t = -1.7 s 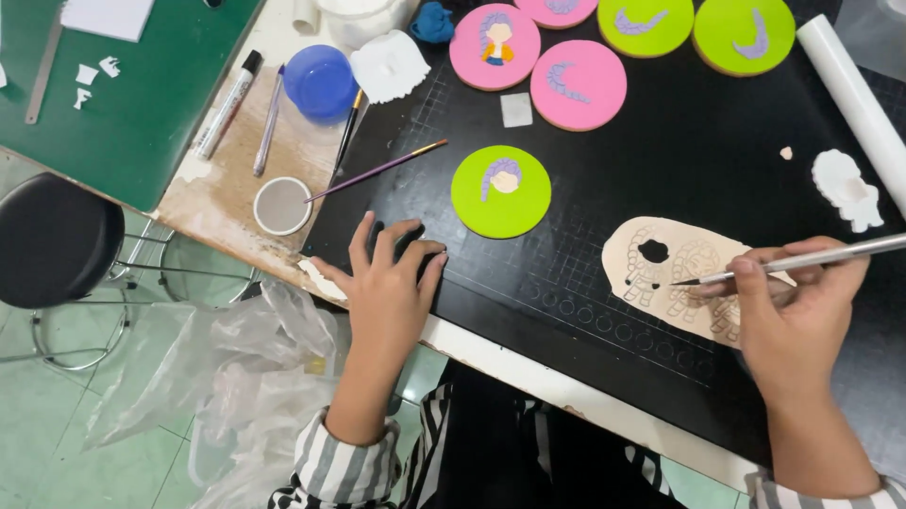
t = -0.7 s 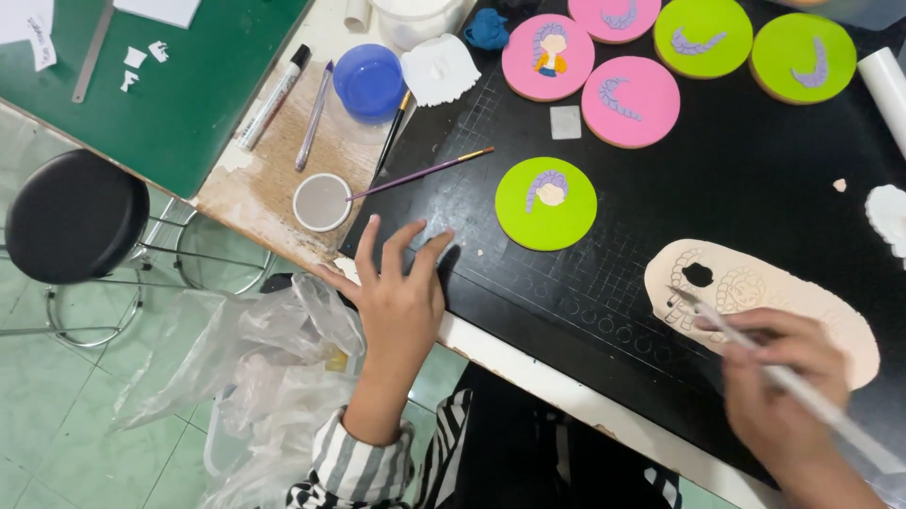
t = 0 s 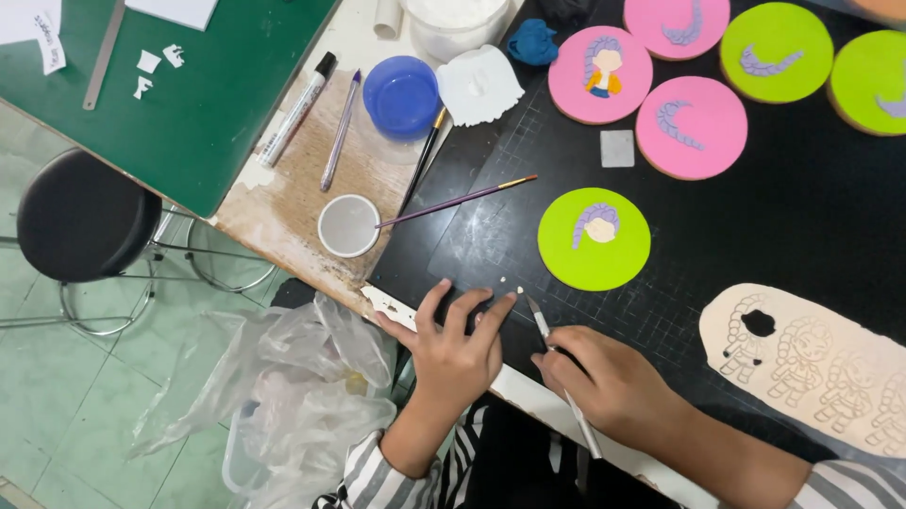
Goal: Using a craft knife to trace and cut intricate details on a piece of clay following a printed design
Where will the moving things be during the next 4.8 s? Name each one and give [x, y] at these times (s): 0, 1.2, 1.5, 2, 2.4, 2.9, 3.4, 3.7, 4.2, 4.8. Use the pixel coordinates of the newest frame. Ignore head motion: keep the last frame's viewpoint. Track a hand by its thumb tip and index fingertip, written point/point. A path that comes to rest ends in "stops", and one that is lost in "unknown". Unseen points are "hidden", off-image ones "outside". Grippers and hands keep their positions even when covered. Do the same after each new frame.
silver craft knife: [563, 376] [558, 370] [555, 370] [552, 366] [552, 367] [555, 369] [556, 365] [555, 360] [589, 308] [586, 316]
left hand: [486, 313]/[513, 299] [480, 312]/[510, 294] [481, 315]/[513, 301] [473, 313]/[503, 292] [474, 311]/[505, 291] [473, 312]/[510, 292] [475, 309]/[507, 289] [466, 314]/[489, 288] stops
right hand: [539, 363]/[549, 362] [543, 369]/[538, 356] [540, 360]/[534, 352] [535, 358]/[531, 349] [534, 356]/[530, 348] [536, 360]/[533, 358] [542, 358]/[534, 354] [547, 360]/[535, 349] [558, 304]/[564, 295] [556, 314]/[558, 303]

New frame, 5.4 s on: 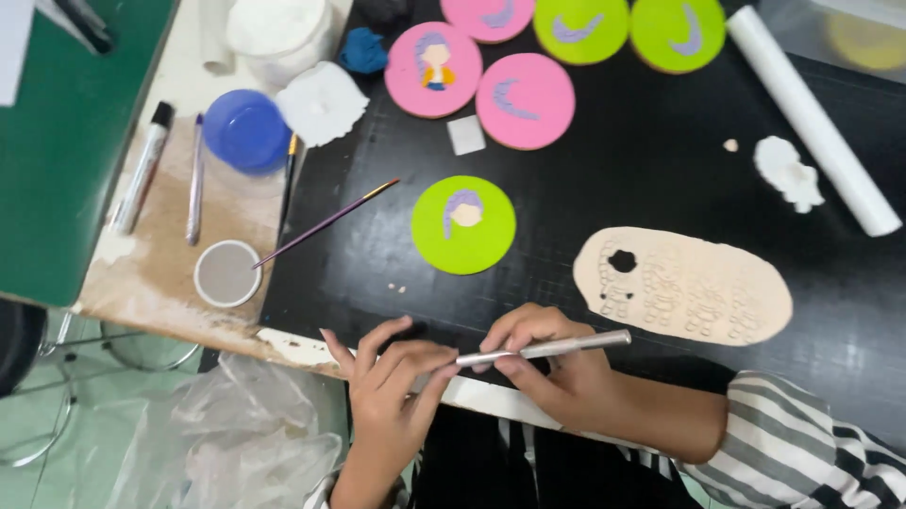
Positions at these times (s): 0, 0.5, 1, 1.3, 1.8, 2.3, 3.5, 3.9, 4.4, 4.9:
silver craft knife: [535, 351] [772, 325] [711, 351] [713, 347] [712, 344] [719, 343] [748, 316] [745, 286] [730, 283] [729, 282]
left hand: [449, 361]/[451, 367] [620, 357]/[585, 371] [626, 328]/[611, 325] [623, 326]/[611, 322] [623, 323]/[620, 303] stops
right hand: [502, 361]/[510, 351] [714, 309]/[741, 309] [657, 326]/[677, 329] [657, 323]/[677, 324] [657, 319]/[674, 324] [664, 318]/[685, 320] [690, 304]/[717, 292] [685, 284]/[730, 276] [675, 281]/[714, 273] [675, 279]/[708, 271]

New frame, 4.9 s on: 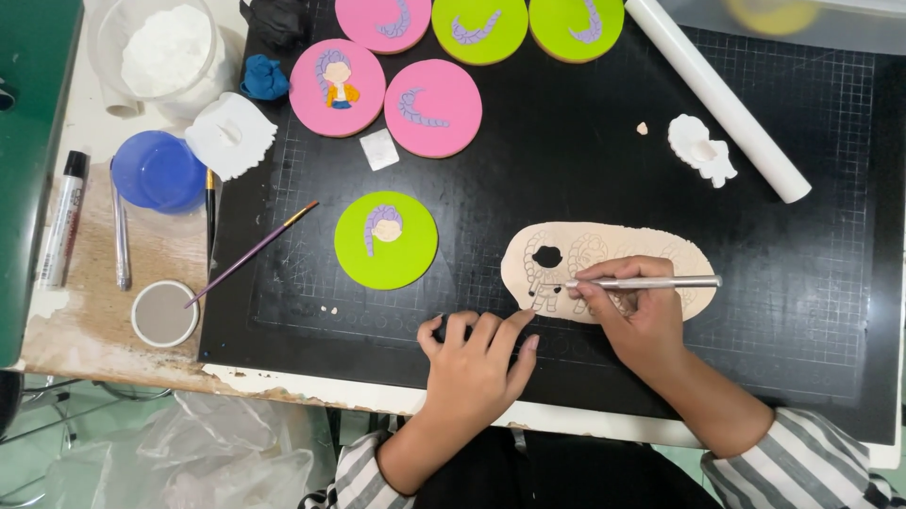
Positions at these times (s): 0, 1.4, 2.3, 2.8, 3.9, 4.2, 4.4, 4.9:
silver craft knife: [633, 284] [643, 298] [642, 262] [637, 265] [600, 257] [598, 255] [596, 254] [624, 247]
right hand: [584, 285]/[613, 275] [588, 294]/[621, 283] [603, 273]/[627, 222] [599, 276]/[620, 225] [576, 267]/[601, 206] [574, 268]/[597, 208] [574, 266]/[596, 206] [591, 261]/[615, 211]

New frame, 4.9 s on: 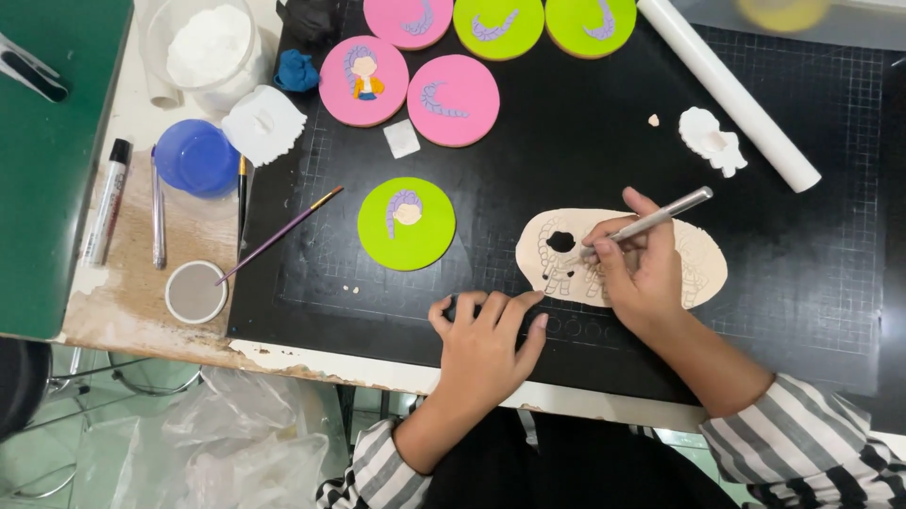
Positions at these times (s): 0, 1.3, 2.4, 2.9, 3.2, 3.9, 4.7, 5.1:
silver craft knife: [637, 226] [632, 238] [637, 235] [645, 233] [638, 238] [639, 235] [662, 229] [656, 226]
left hand: [541, 316]/[535, 301] [546, 284]/[539, 275] [559, 280]/[555, 275] [554, 273]/[551, 268] [545, 273]/[542, 267] [555, 278]/[554, 275] [329, 271]/[328, 278] [317, 286]/[335, 274]
right hand: [605, 240]/[628, 192] [594, 248]/[625, 225] [596, 243]/[629, 222] [601, 242]/[635, 220] [599, 244]/[625, 224] [601, 241]/[627, 221] [621, 232]/[654, 217] [614, 230]/[649, 215]

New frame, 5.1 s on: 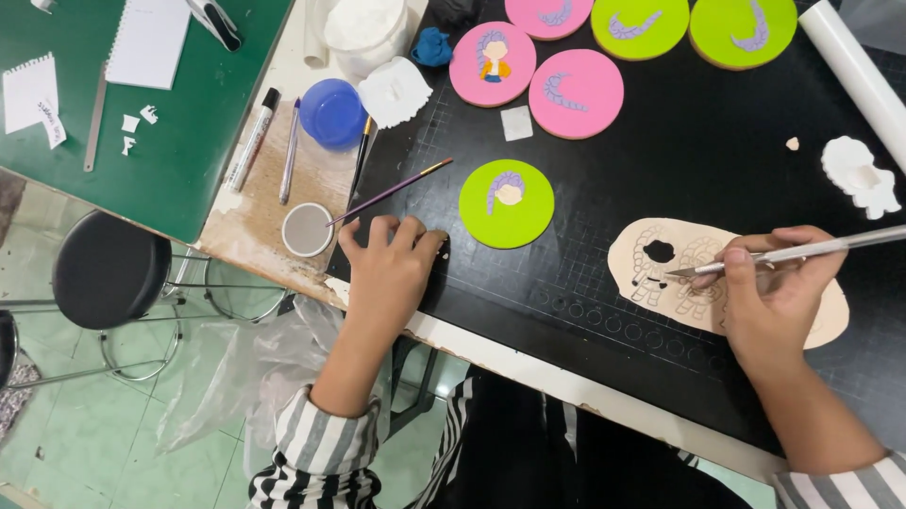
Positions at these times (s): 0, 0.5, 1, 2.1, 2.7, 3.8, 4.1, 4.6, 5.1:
silver craft knife: [786, 253] [781, 257] [781, 257] [504, 299] [496, 285] [468, 263] [460, 261] [457, 260] [465, 261]
left hand: [417, 245]/[435, 238] [418, 253]/[441, 241] [423, 244]/[445, 240] [417, 245]/[439, 234] [415, 239]/[440, 230] [403, 237]/[433, 236] [397, 236]/[425, 234] [386, 237]/[417, 235] [383, 236]/[416, 237]
right hand: [733, 250]/[779, 240] [730, 252]/[777, 242] [727, 254]/[772, 244] [476, 286]/[475, 276] [474, 285]/[477, 265] [464, 249]/[454, 249] [455, 245]/[446, 244] stops

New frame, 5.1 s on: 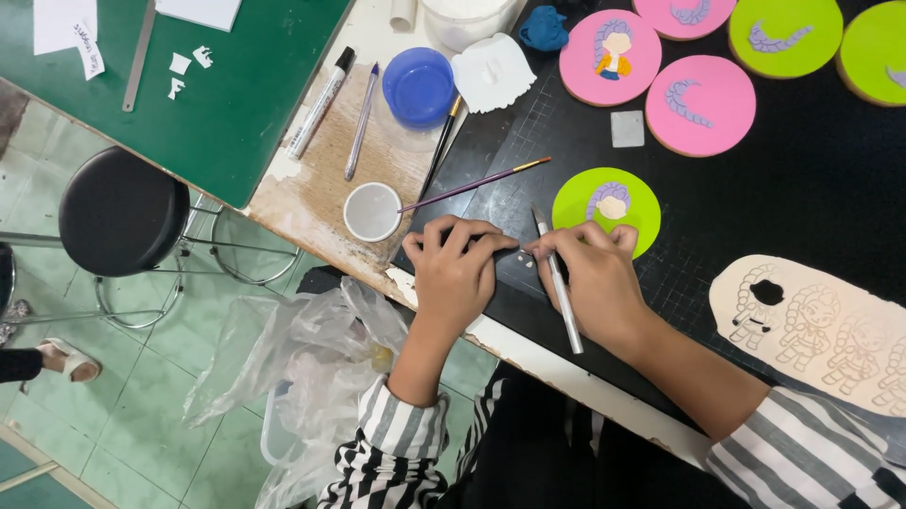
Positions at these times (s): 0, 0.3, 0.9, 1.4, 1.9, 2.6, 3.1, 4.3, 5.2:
silver craft knife: [556, 279] [559, 280] [564, 283] [558, 286] [561, 291] [561, 289] [557, 287] [745, 440] outside
thin beige clay strip: [525, 249] [527, 253] [523, 260] [524, 257] [525, 255] [527, 255] [523, 257] [547, 269] [547, 269]
left hand: [475, 241]/[512, 246] [482, 242]/[514, 255] [479, 258]/[504, 261] [480, 254]/[503, 259] [485, 249]/[513, 256] [484, 245]/[517, 255] [485, 246]/[513, 258] [614, 379]/[618, 334] [772, 426]/[710, 417]
right hand: [545, 255]/[538, 256] [549, 255]/[544, 257] [549, 266]/[548, 265] [546, 269]/[540, 265] [550, 264]/[543, 266] [552, 267]/[542, 263] [548, 265]/[537, 262] [672, 433]/[665, 402] [868, 379]/[894, 372]

